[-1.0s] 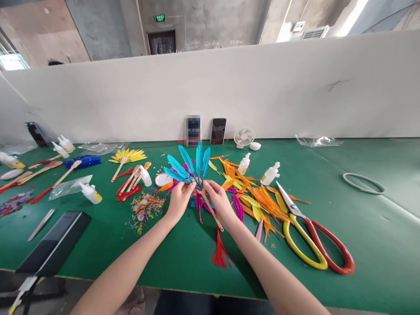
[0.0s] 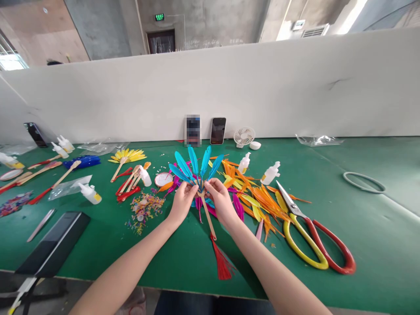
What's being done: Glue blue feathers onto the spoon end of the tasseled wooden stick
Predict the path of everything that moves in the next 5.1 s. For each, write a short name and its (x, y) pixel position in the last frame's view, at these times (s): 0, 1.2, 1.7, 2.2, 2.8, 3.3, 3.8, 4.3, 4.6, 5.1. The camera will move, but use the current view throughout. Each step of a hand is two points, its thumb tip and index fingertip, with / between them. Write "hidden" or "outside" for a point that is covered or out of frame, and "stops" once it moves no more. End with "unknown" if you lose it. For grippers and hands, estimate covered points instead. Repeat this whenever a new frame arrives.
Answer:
blue feather fan on wooden stick with red tassel: (200, 188) (198, 189) (197, 189) (198, 189) (197, 189) (198, 189) (193, 186) stops
left hand: (200, 184)/(196, 189) (195, 184)/(194, 190) (194, 184)/(194, 189) (194, 184)/(191, 184) (194, 183)/(188, 185) (194, 184)/(188, 186) (188, 180)/(182, 180) (186, 180)/(180, 180) (186, 180)/(180, 179) (191, 180)/(192, 187)
right hand: (205, 182)/(208, 186) (202, 182)/(206, 187) (203, 182)/(206, 187) (202, 182)/(206, 187) (202, 182)/(207, 187) (203, 182)/(206, 187) (196, 185)/(196, 186) (191, 192)/(192, 195) stops

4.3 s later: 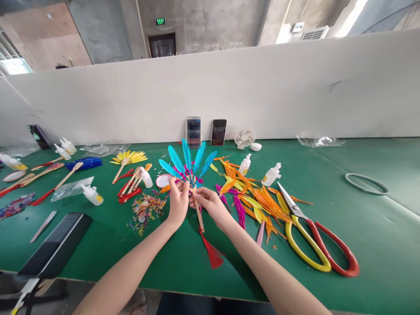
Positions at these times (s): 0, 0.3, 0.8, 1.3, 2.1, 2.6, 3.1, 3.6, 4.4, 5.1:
blue feather fan on wooden stick with red tassel: (193, 186) (193, 186) (194, 185) (193, 183) (201, 190) (201, 190) (193, 184) (197, 184) stops
left hand: (187, 181)/(181, 181) (187, 181)/(181, 181) (192, 181)/(193, 189) (194, 179)/(198, 183) (203, 185)/(205, 194) (204, 186)/(205, 194) (194, 179)/(197, 184) (188, 177)/(186, 183) (187, 177)/(184, 184) (198, 183)/(193, 188)
right hand: (192, 193)/(193, 196) (192, 194)/(193, 196) (192, 193)/(192, 194) (203, 182)/(201, 187) (210, 178)/(212, 184) (211, 177)/(213, 185) (201, 183)/(201, 184) (198, 187)/(197, 188) (198, 186)/(199, 193) (197, 188)/(197, 193)

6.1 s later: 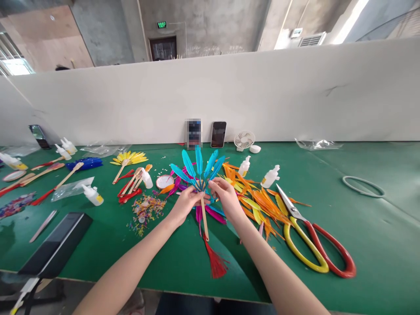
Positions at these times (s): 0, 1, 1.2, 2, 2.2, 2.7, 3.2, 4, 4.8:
blue feather fan on wooden stick with red tassel: (201, 190) (199, 190) (193, 185) (201, 187) (199, 188) (199, 188) (196, 187) (188, 189) (191, 181)
left hand: (209, 192)/(208, 189) (203, 185)/(202, 190) (197, 182)/(195, 187) (195, 181)/(193, 186) (190, 179)/(188, 183) (195, 182)/(192, 184) (201, 185)/(197, 188) (197, 185)/(193, 192) (197, 182)/(200, 187)
right hand: (209, 180)/(211, 185) (207, 181)/(212, 187) (208, 179)/(207, 183) (199, 188)/(199, 185) (197, 189)/(199, 190) (197, 189)/(198, 190) (195, 190)/(197, 193) (190, 199)/(189, 195) (197, 190)/(195, 196)

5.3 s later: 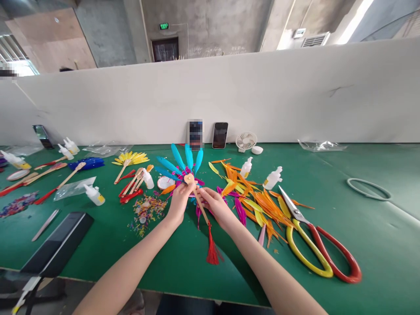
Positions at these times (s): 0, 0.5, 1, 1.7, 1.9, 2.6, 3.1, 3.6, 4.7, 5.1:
blue feather fan on wooden stick with red tassel: (190, 181) (192, 178) (194, 178) (201, 187) (203, 190) (204, 191) (204, 191) (204, 191) (200, 186) (186, 178)
left hand: (195, 182)/(198, 184) (200, 184)/(202, 184) (200, 185)/(199, 184) (207, 191)/(207, 196) (210, 194)/(210, 200) (212, 196)/(211, 201) (212, 195)/(211, 201) (211, 194)/(210, 199) (207, 190)/(205, 193) (196, 184)/(190, 186)
right hand: (198, 189)/(195, 194) (195, 194)/(194, 196) (198, 189)/(195, 192) (214, 179)/(213, 182) (216, 178)/(218, 185) (214, 179)/(217, 185) (214, 179)/(218, 186) (214, 178)/(216, 186) (209, 182)/(208, 185) (190, 201)/(191, 201)

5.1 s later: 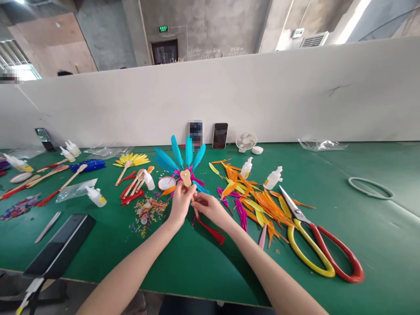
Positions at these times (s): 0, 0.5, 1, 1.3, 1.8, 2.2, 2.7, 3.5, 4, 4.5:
blue feather fan on wooden stick with red tassel: (186, 179) (188, 177) (186, 179) (185, 180) (185, 180) (185, 180) (188, 176) (207, 190) (210, 195) (207, 191)
left hand: (197, 185)/(191, 187) (188, 179)/(185, 179) (180, 175)/(179, 181) (179, 176)/(177, 182) (179, 177)/(177, 182) (179, 177)/(176, 183) (184, 178)/(185, 179) (211, 197)/(213, 199) (215, 203)/(216, 205) (213, 198)/(213, 200)
right hand: (191, 202)/(192, 202) (191, 201)/(193, 203) (190, 203)/(192, 206) (191, 203)/(192, 206) (191, 203)/(192, 206) (191, 204)/(192, 207) (194, 200)/(196, 203) (218, 176)/(216, 180) (220, 177)/(221, 182) (218, 177)/(218, 183)

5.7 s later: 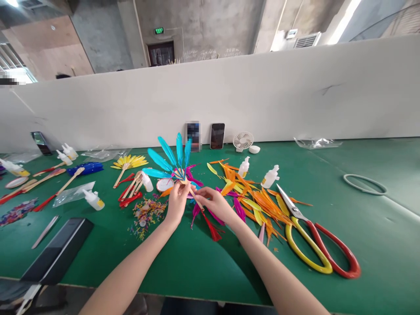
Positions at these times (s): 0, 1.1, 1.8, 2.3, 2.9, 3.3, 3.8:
blue feather fan on wooden stick with red tassel: (185, 182) (188, 177) (188, 176) (202, 182) (190, 178) (198, 184) (205, 189)
left hand: (193, 183)/(192, 185) (189, 181)/(187, 181) (193, 186)/(190, 184) (200, 191)/(200, 189) (194, 182)/(198, 187) (201, 189)/(204, 191) (182, 179)/(179, 179)
right hand: (196, 195)/(197, 195) (192, 204)/(191, 207) (192, 204)/(190, 204) (224, 175)/(221, 180) (212, 180)/(207, 185) (199, 191)/(193, 188) (200, 191)/(201, 194)

